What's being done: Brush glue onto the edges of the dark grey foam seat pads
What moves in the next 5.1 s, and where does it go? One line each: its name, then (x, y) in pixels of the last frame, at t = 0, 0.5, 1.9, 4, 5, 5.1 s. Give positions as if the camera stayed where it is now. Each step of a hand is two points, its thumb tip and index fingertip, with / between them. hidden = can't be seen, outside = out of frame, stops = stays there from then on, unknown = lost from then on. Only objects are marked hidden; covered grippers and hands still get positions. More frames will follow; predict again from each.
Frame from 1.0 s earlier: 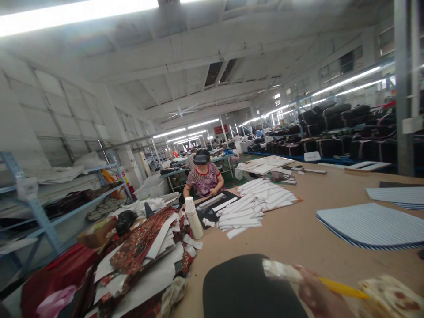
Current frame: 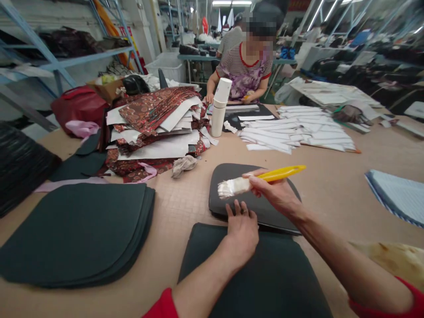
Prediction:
yellow-handled glue brush: (261, 179) (230, 190) (246, 144) (323, 177) (386, 242) (358, 229)
left hand: (256, 223)/(253, 212) (249, 229)/(250, 211) (248, 221)/(251, 213) unknown
right hand: (246, 178)/(243, 177) (218, 195)/(219, 195) (234, 145)/(235, 148) (313, 171)/(309, 174) (361, 227)/(351, 221) (338, 215)/(327, 211)

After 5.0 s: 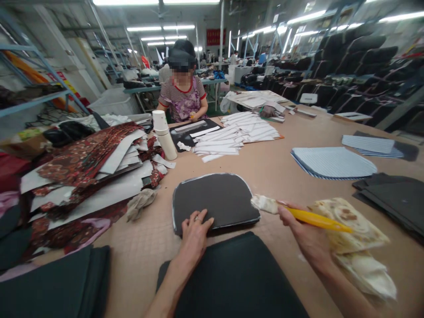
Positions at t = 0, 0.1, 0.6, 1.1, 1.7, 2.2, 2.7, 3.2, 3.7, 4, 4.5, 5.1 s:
yellow-handled glue brush: (296, 214) (277, 212) (195, 230) (229, 220) (268, 209) (292, 193) (288, 218) (270, 189) (304, 205) (285, 178) outside outside
dark grey foam seat pad: (214, 201) (214, 201) (214, 201) (214, 201) (214, 201) (214, 201) (214, 201) (214, 201) (209, 192) (222, 194) (267, 178) outside
left hand: (198, 228)/(211, 219) (188, 221)/(199, 211) (170, 224)/(182, 208) (169, 224)/(182, 207) (211, 223)/(217, 206) (216, 224)/(218, 205) (214, 223)/(218, 218) (212, 222)/(218, 220) (201, 209)/(209, 207) (184, 198)/(192, 198) unknown
right hand: (279, 209)/(277, 205) (262, 207)/(260, 204) (182, 230)/(187, 232) (216, 219)/(219, 223) (257, 205)/(259, 214) (282, 189)/(281, 194) (276, 211)/(274, 210) (261, 187)/(259, 189) (290, 200)/(279, 192) (264, 194)/(266, 175) (402, 256)/(397, 224) outside/(336, 284)

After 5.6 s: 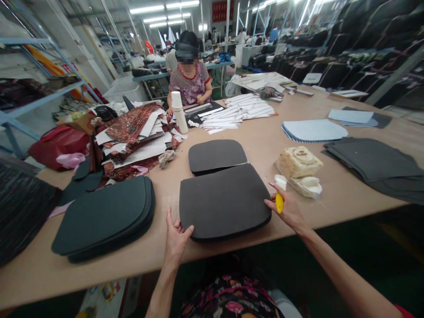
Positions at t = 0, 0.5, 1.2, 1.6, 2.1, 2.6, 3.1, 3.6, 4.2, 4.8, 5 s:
yellow-handled glue brush: (280, 194) (276, 195) (272, 195) (271, 194) (271, 194) (271, 195) (260, 205) (260, 205) (260, 209) (245, 186) (254, 183)
left hand: (194, 223)/(170, 209) (196, 224)/(173, 210) (195, 225)/(175, 208) (195, 223)/(177, 207) (195, 222)/(176, 206) (195, 226)/(178, 208) (195, 228)/(176, 209) (191, 228)/(173, 210) (220, 209)/(220, 196) stops
right hand: (266, 199)/(268, 185) (264, 201)/(265, 186) (263, 203)/(262, 187) (263, 202)/(261, 186) (264, 202)/(260, 187) (264, 203)/(261, 190) (251, 214)/(249, 203) (251, 215)/(250, 206) (253, 214)/(249, 207) (239, 187)/(236, 186) (245, 185)/(243, 183)

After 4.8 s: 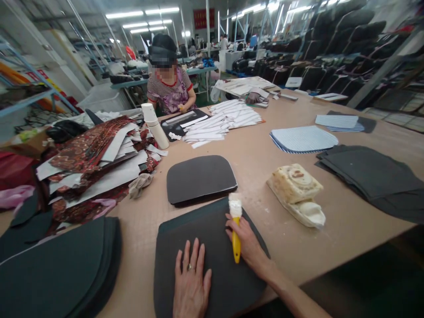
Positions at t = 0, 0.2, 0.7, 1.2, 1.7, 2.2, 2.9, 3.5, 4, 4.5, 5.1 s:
yellow-handled glue brush: (236, 227) (247, 223) (242, 232) (241, 231) (241, 231) (220, 234) (66, 265) (243, 227) (264, 231) (278, 198) (172, 182)
dark green fabric panel: (46, 274) (46, 274) (46, 274) (46, 274) (46, 274) (31, 306) outside (201, 252) (217, 251) (212, 225) (212, 225)
left hand: (203, 267)/(205, 246) (203, 270)/(203, 246) (210, 243)/(198, 224) (160, 247)/(147, 233) (112, 285)/(100, 268) (69, 300)/(74, 306) outside (139, 300)/(134, 285) (161, 304)/(149, 279) (166, 255)/(165, 238) (196, 205)/(196, 194)
right hand: (229, 230)/(225, 228) (236, 226)/(234, 222) (231, 240)/(231, 233) (231, 238)/(231, 233) (232, 240)/(232, 233) (215, 243)/(208, 231) (61, 289)/(48, 279) (232, 242)/(232, 231) (250, 243)/(252, 231) (267, 202)/(260, 189) (163, 188)/(165, 188)

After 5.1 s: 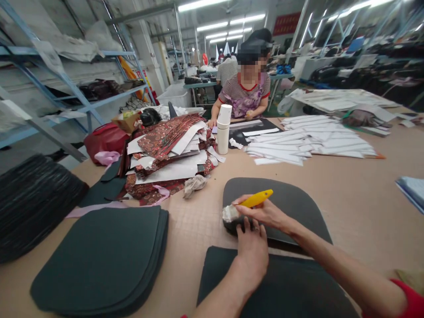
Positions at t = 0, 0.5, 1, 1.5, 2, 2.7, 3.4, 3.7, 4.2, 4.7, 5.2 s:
yellow-handled glue brush: (248, 204) (238, 193) (252, 164) (261, 164) (322, 177) (351, 198) outside (391, 251) (261, 228) (303, 238) (316, 234)
left hand: (263, 243)/(262, 226) (259, 234)/(262, 226) (257, 231)/(262, 226) (246, 225)/(258, 216) (242, 224)/(258, 216) (242, 227)/(256, 214) (248, 225)/(259, 214) (238, 205)/(244, 196) (227, 208)/(234, 196) stops
right hand: (237, 208)/(235, 207) (229, 194)/(229, 195) (242, 163)/(244, 167) (256, 168)/(253, 167) (316, 177)/(311, 178) (340, 191)/(333, 194) (400, 277)/(387, 267) (361, 236)/(349, 233) (245, 223)/(246, 223) (289, 232)/(288, 234) (309, 230)/(305, 232)

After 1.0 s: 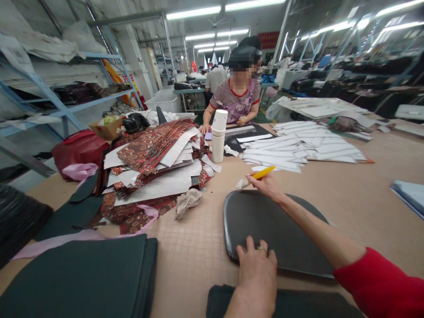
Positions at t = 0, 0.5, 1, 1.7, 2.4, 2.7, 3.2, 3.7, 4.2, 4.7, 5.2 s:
yellow-handled glue brush: (256, 177) (265, 176) (334, 189) (371, 214) outside outside (280, 266) (332, 275) (349, 270) outside (403, 241)
left hand: (270, 263)/(274, 254) (255, 253)/(267, 240) (249, 252)/(266, 239) (250, 256)/(263, 236) (257, 254)/(267, 236) (244, 230)/(249, 216) (230, 232)/(237, 215) (228, 235)/(238, 216) (229, 233)/(237, 214) (290, 261)/(292, 231) (290, 258)/(288, 226)
right hand: (244, 176)/(245, 179) (260, 181)/(256, 180) (328, 190)/(321, 191) (358, 207)/(347, 209) outside (417, 280)/(390, 268) (260, 260)/(259, 258) (314, 268)/(311, 267) (341, 266)/(332, 267) outside/(423, 265) (391, 238)/(373, 234)

